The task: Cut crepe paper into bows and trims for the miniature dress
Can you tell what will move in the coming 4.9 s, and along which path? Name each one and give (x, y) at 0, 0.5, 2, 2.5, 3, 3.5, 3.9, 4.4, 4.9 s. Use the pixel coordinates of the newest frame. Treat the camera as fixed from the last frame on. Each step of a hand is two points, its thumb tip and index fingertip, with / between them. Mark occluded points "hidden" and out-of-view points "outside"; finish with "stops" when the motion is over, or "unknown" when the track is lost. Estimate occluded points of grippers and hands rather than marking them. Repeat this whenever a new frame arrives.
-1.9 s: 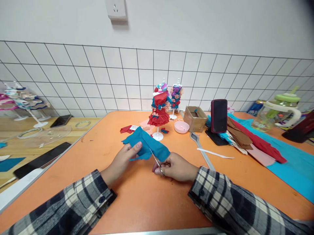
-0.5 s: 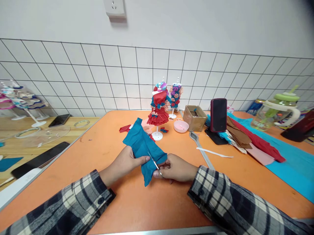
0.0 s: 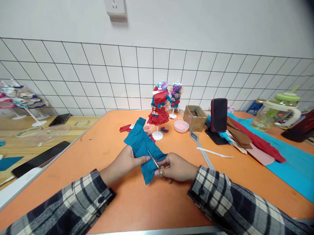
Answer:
large teal crepe paper sheet: (145, 149) (145, 150) (145, 150) (146, 150) (147, 153) (147, 156) (147, 157) (141, 142) (145, 147)
small metal scissors: (156, 164) (156, 165) (157, 167) (158, 168) (162, 165) (159, 166) (156, 168) (164, 153) (158, 166)
left hand: (152, 157)/(150, 148) (151, 156)/(149, 151) (149, 155)/(148, 151) (150, 154)/(149, 150) (151, 155)/(149, 147) (152, 157)/(149, 146) (152, 157)/(149, 148) (145, 145)/(145, 142) (146, 152)/(146, 149)
right hand: (153, 177)/(150, 177) (154, 180)/(149, 176) (153, 176)/(152, 174) (151, 176)/(151, 174) (152, 178)/(153, 179) (152, 179)/(151, 178) (154, 179)/(155, 178) (159, 157)/(158, 164) (159, 174)/(155, 184)

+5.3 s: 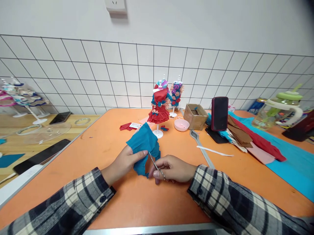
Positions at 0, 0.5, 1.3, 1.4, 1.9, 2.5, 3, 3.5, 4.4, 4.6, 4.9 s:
large teal crepe paper sheet: (145, 145) (147, 145) (145, 144) (145, 144) (146, 146) (146, 147) (145, 146) (145, 149) (147, 145) (142, 137) (134, 131)
small metal scissors: (156, 166) (156, 165) (155, 163) (155, 163) (155, 163) (155, 163) (155, 162) (155, 164) (163, 150) (163, 148) (167, 145)
left hand: (149, 151)/(153, 145) (151, 151)/(153, 147) (151, 151)/(150, 144) (151, 151)/(149, 145) (152, 154)/(150, 147) (153, 157)/(152, 149) (147, 149)/(149, 143) (150, 152)/(149, 145) (140, 136)/(145, 132) (132, 130)/(138, 127) (135, 134)/(139, 127)
right hand: (151, 177)/(150, 181) (149, 176)/(152, 176) (149, 173)/(152, 175) (149, 173)/(153, 175) (149, 175)/(153, 176) (148, 174)/(154, 174) (149, 175)/(154, 175) (148, 176)/(155, 176) (156, 157)/(153, 156) (157, 154)/(156, 154) (161, 143)/(161, 143)

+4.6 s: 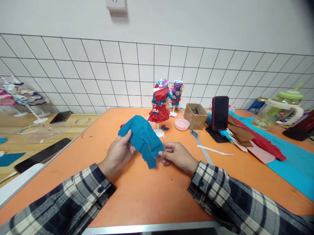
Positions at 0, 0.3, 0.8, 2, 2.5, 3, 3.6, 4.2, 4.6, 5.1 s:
large teal crepe paper sheet: (142, 136) (135, 130) (142, 135) (151, 171) (137, 146) (136, 160) (141, 156) (141, 160) (138, 166) (138, 166)
small metal scissors: (164, 147) (168, 144) (165, 144) (165, 158) (162, 158) (160, 172) (158, 161) (158, 168) (158, 170) (160, 167)
left hand: (133, 129)/(139, 126) (136, 133)/(140, 126) (145, 143)/(148, 131) (154, 170)/(152, 175) (143, 140)/(144, 142) (149, 148)/(146, 154) (149, 147)/(146, 153) (141, 160)/(145, 145) (149, 162)/(148, 157) (149, 157)/(150, 157)
right hand: (157, 153)/(157, 153) (162, 142)/(162, 142) (159, 155)/(159, 147) (160, 169)/(161, 164) (162, 164)/(156, 171) (153, 181)/(153, 178) (155, 168)/(154, 176) (162, 176)/(155, 187) (164, 184)/(149, 186) (163, 182)/(149, 180)

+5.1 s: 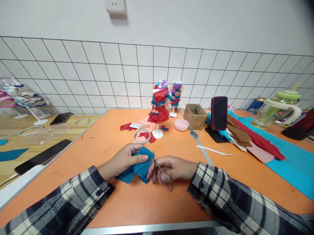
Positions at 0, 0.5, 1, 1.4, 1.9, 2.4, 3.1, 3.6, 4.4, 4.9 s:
large teal crepe paper sheet: (138, 167) (136, 170) (136, 170) (135, 173) (137, 171) (137, 171) (136, 173) (137, 174) (137, 173) (137, 170)
small metal scissors: (159, 168) (158, 169) (158, 171) (157, 170) (159, 168) (157, 169) (157, 170) (158, 170) (158, 167) (164, 150)
left hand: (149, 158)/(149, 158) (147, 161)/(150, 158) (150, 161)/(149, 163) (151, 165)/(148, 171) (151, 163)/(150, 165) (150, 159)/(150, 162) (154, 164)/(151, 169) (154, 166)/(151, 171) (154, 163)/(150, 167) (155, 156)/(154, 156)
right hand: (162, 182)/(149, 181) (161, 183)/(148, 184) (163, 187)/(150, 187) (164, 186)/(154, 189) (161, 179)/(154, 183) (162, 181)/(152, 184) (160, 182)/(152, 185) (159, 181)/(149, 186) (159, 173)/(154, 181) (153, 159)/(157, 152)

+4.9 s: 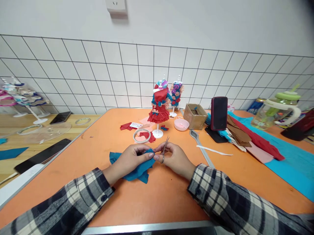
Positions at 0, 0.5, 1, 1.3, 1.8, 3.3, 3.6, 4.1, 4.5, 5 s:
large teal crepe paper sheet: (137, 169) (140, 164) (138, 166) (138, 158) (139, 168) (141, 176) (142, 173) (142, 177) (142, 179) (143, 174)
small metal scissors: (164, 149) (173, 143) (173, 138) (163, 162) (163, 167) (159, 174) (160, 171) stops
small teal crepe paper piece: hidden (158, 147) (158, 142) (152, 148) stops
left hand: (155, 155)/(154, 155) (152, 157)/(150, 149) (149, 150)/(148, 149) (144, 147)/(148, 145) (150, 159)/(149, 154) (153, 169)/(151, 165) (151, 162)/(150, 160) (154, 167)/(151, 167) (155, 169)/(151, 169) (152, 160)/(154, 157)
right hand: (153, 158)/(158, 151) (163, 147)/(168, 144) (166, 141)/(168, 138) (160, 170)/(161, 175) (160, 181)/(160, 183) (164, 191)/(158, 190) (160, 185)/(157, 186) (162, 186)/(157, 190) (161, 185)/(157, 189) (160, 184)/(158, 182)

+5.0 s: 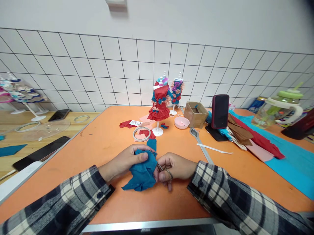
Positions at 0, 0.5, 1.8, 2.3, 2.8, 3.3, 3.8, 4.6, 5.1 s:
large teal crepe paper sheet: (142, 172) (141, 173) (139, 181) (142, 163) (145, 165) (138, 158) (134, 162) (120, 159) (121, 165)
small metal scissors: (160, 168) (160, 168) (158, 168) (164, 149) (163, 145) (170, 138) (170, 137) (158, 141) (161, 140)
small teal crepe paper piece: hidden hidden hidden hidden hidden (161, 146) (160, 146) (153, 142) (155, 141)
left hand: (151, 158)/(154, 155) (152, 159)/(150, 157) (154, 170)/(153, 170) (151, 153)/(153, 153) (154, 156)/(156, 148) (146, 147)/(147, 141) (137, 152)/(142, 150) (138, 142)/(140, 141) (141, 147)/(144, 148)
right hand: (160, 182)/(157, 180) (164, 185)/(154, 187) (163, 178)/(159, 189) (161, 156)/(157, 159) (157, 155)/(153, 149) (164, 143)/(163, 140) (164, 141)/(164, 137) (153, 149)/(153, 145) (154, 145)/(158, 142)

